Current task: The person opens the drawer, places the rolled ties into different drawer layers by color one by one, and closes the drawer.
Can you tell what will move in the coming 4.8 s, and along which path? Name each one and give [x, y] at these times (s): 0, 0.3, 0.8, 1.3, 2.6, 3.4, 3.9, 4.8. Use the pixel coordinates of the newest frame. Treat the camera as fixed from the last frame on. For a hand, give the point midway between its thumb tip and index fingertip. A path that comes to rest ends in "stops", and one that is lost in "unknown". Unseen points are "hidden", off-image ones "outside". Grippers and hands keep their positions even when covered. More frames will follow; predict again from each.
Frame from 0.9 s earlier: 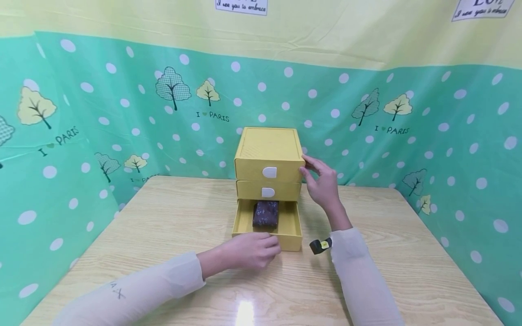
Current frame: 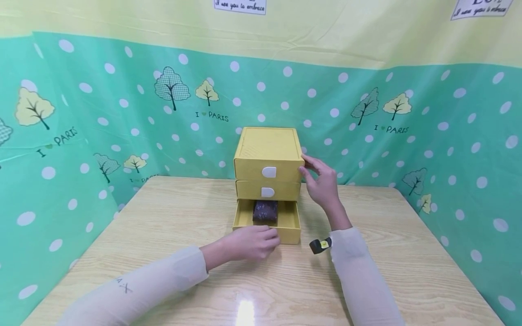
yellow cardboard drawer: [274, 226] [274, 225] [275, 222] [275, 220] [278, 214] [278, 211] stops
left hand: [265, 242] [265, 240] [266, 235] [267, 232] [266, 223] [264, 221] [264, 218] [265, 216]

